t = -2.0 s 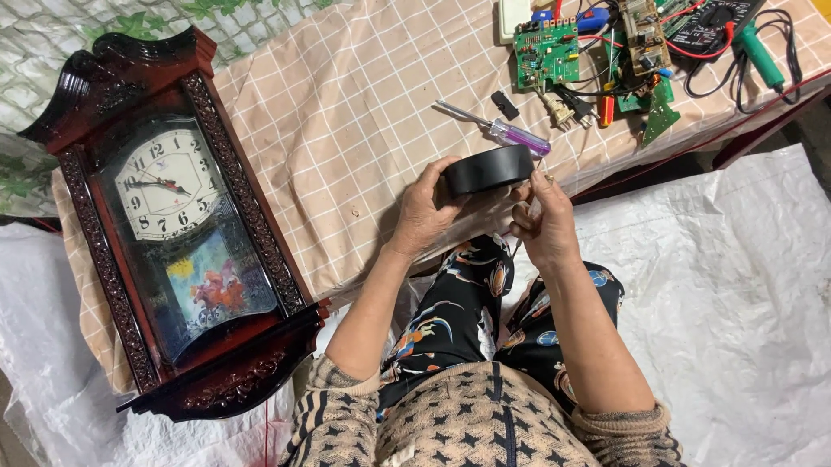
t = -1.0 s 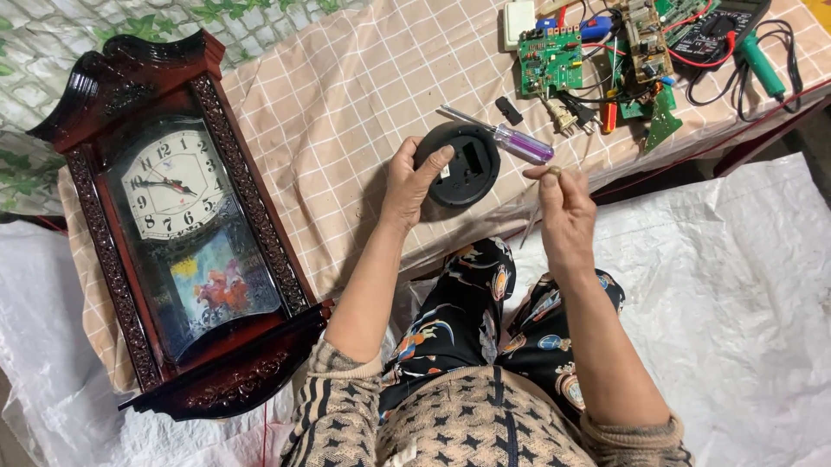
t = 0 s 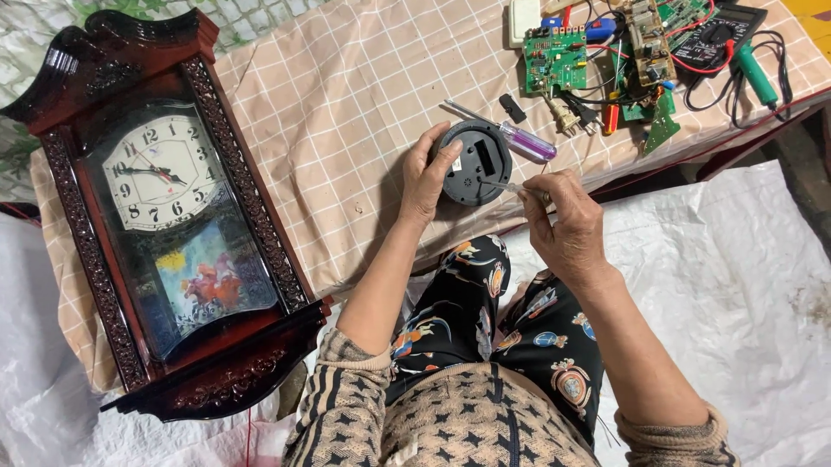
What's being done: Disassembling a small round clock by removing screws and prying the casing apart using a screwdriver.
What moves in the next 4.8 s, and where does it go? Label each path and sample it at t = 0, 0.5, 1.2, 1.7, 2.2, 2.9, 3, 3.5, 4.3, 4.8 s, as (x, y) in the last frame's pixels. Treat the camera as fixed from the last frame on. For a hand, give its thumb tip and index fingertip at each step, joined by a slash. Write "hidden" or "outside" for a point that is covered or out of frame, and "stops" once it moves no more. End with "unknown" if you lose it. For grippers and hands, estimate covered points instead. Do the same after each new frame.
thin clear-handled screwdriver: (519, 191) (511, 187) (514, 182) hidden hidden (504, 184) (509, 186) (518, 198) stops
right hand: (522, 187)/(524, 183) (518, 191)/(518, 185) (535, 180)/(537, 191) (523, 183)/(524, 186) (531, 188)/(522, 169) (515, 182)/(533, 197) (521, 185)/(531, 196) (530, 194)/(524, 218) (523, 207)/(526, 203) (527, 201)/(518, 219)

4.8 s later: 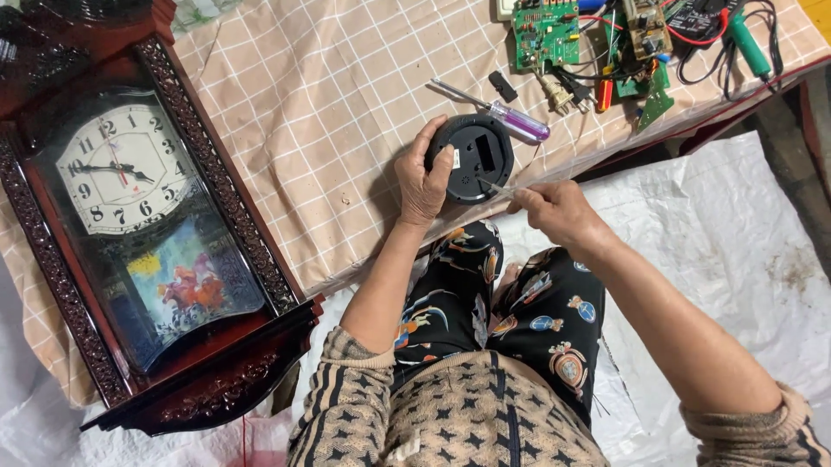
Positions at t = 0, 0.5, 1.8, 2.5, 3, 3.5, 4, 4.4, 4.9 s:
small round black clock: (473, 158) (473, 156) (474, 159) (476, 165) (480, 164) (435, 153) (417, 147) (419, 142) (417, 140)
thin clear-handled screwdriver: (512, 192) (509, 189) (524, 180) (516, 183) (527, 181) (494, 169) (491, 167) (472, 167) (489, 167)
left hand: (450, 147)/(445, 117) (452, 145)/(446, 118) (459, 150)/(450, 118) (469, 151)/(456, 122) (478, 158)/(459, 122) (429, 149)/(425, 116) (384, 137)/(406, 89) (387, 124)/(414, 85) (386, 126)/(413, 85)
right hand: (523, 194)/(514, 212) (522, 194)/(519, 188) (541, 181)/(538, 191) (543, 188)/(539, 184) (534, 186)/(543, 188) (503, 175)/(509, 173) (492, 177)/(488, 158) (491, 171)/(487, 165) (476, 181)/(482, 155)

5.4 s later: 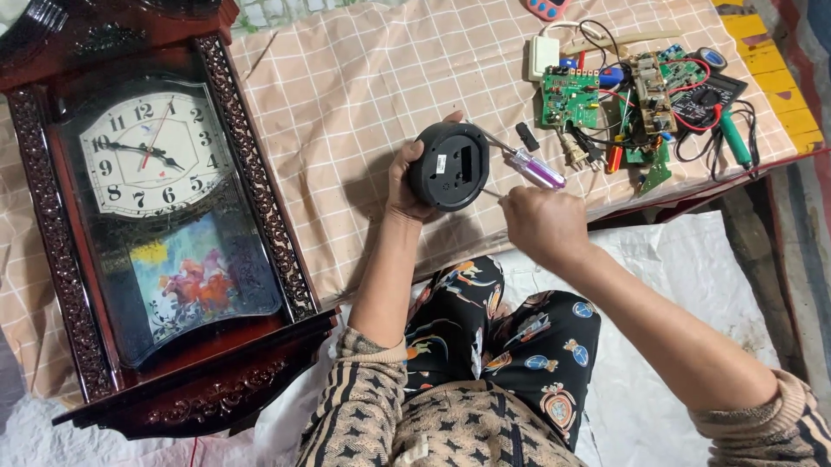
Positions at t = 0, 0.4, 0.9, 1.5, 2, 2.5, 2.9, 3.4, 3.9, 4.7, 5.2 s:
small round black clock: (449, 166) (452, 168) (444, 166) (456, 174) (461, 181) (462, 181) (454, 173) (460, 184) (450, 182) (441, 176) (428, 169)
thin clear-handled screwdriver: (499, 197) (511, 203) (500, 196) (504, 216) (509, 229) (513, 227) (496, 231) (471, 219) (454, 218) (460, 221) (514, 206)
left hand: (421, 147)/(451, 114) (425, 152)/(454, 115) (414, 155)/(446, 113) (425, 162)/(461, 121) (432, 167)/(473, 127) (433, 168)/(472, 128) (426, 161)/(460, 120) (436, 174)/(468, 134) (412, 170)/(455, 131) (406, 167)/(436, 127) (384, 154)/(410, 121)
right hand: (512, 204)/(521, 208) (509, 214)/(513, 184) (507, 201)/(509, 211) (506, 224)/(509, 222) (510, 234)/(508, 235) (514, 235)/(513, 234) (508, 243)/(505, 242) (474, 230)/(480, 223) (465, 222)/(457, 230) (466, 231)/(466, 232) (524, 218)/(520, 206)

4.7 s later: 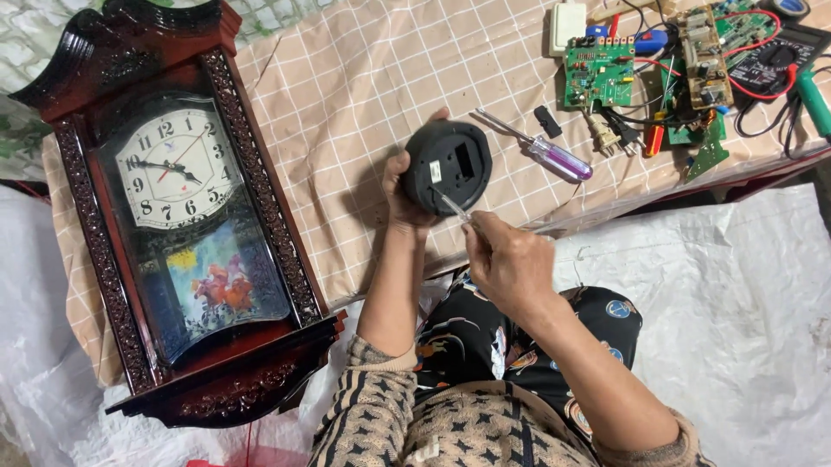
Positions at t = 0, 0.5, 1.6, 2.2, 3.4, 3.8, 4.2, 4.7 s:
small round black clock: (447, 166) (434, 160) (441, 159) (441, 159) (440, 158) (431, 158) (423, 158) (430, 155)
thin clear-handled screwdriver: (464, 215) (526, 194) (456, 234) (461, 234) (502, 239) (563, 203) (593, 130) (571, 129)
left hand: (407, 161)/(439, 114) (385, 148)/(411, 110) (396, 152)/(424, 108) (398, 149)/(428, 103) (395, 150)/(424, 104) (386, 147)/(413, 107) (384, 146)/(408, 117) (380, 140)/(405, 113)
right hand: (469, 226)/(471, 227) (536, 208)/(533, 194) (470, 253)/(456, 236) (474, 246)/(456, 234) (523, 251)/(511, 232) (571, 220)/(575, 196) (588, 154)/(591, 145) (539, 177)/(554, 147)

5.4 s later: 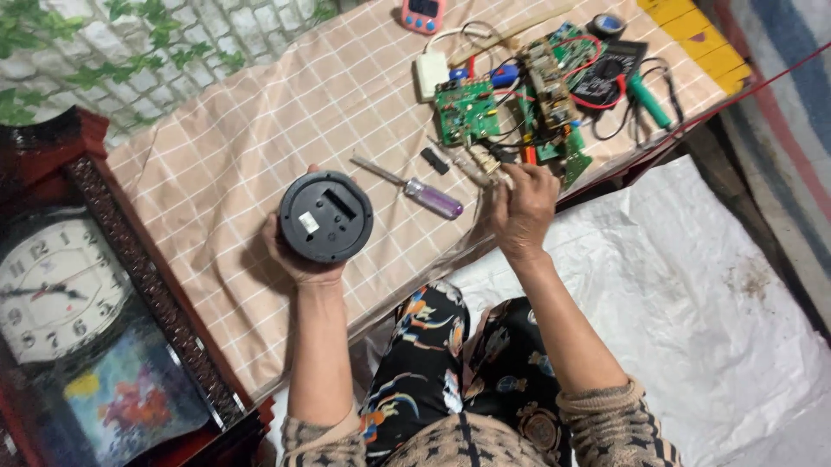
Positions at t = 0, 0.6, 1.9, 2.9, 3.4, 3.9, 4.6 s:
green circuit board: (466, 112) (466, 112) (463, 132) (464, 143) (464, 143) (464, 143) (462, 126)
red test probe: (471, 69) (471, 69) (471, 69) (469, 63) (475, 57) (487, 76) (476, 76)
right hand: (500, 181)/(503, 167) (624, 140)/(632, 122) (478, 119)/(478, 101) (484, 88)/(480, 86) (473, 82)/(468, 80) (498, 100)/(503, 87) (474, 127)/(477, 82)

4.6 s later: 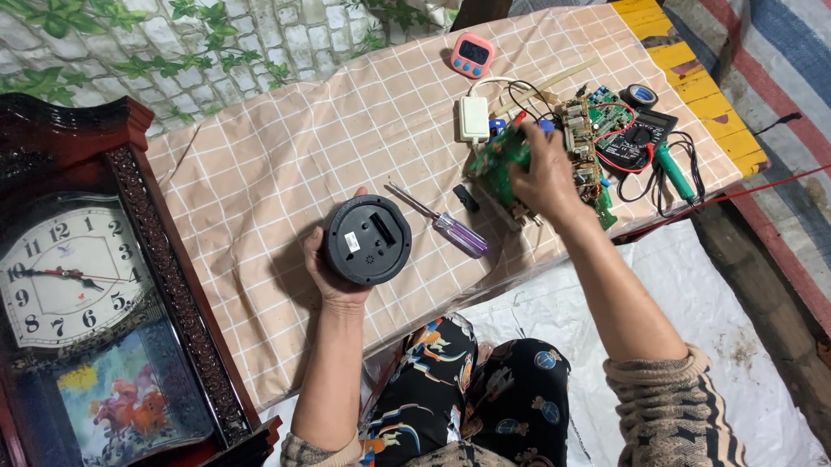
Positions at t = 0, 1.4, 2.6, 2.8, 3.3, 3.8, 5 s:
small round black clock: (366, 240) (371, 236) (387, 235) (389, 235) (442, 252) (460, 266) (420, 226)
green circuit board: (500, 165) (515, 129) stops
blue plastic tool: (540, 127) (492, 157) stops
left hand: (315, 231)/(338, 201) (320, 222)/(345, 200) (352, 222)/(378, 181) (356, 222)/(381, 182) (456, 308)/(430, 208) (488, 322)/(427, 221) (393, 222)/(412, 212)
right hand: (510, 167)/(519, 125) (506, 223)/(508, 212) (399, 246)/(404, 244) (399, 247)/(407, 247) (449, 256)/(444, 263) (448, 269)/(443, 257) (432, 240)/(436, 230)

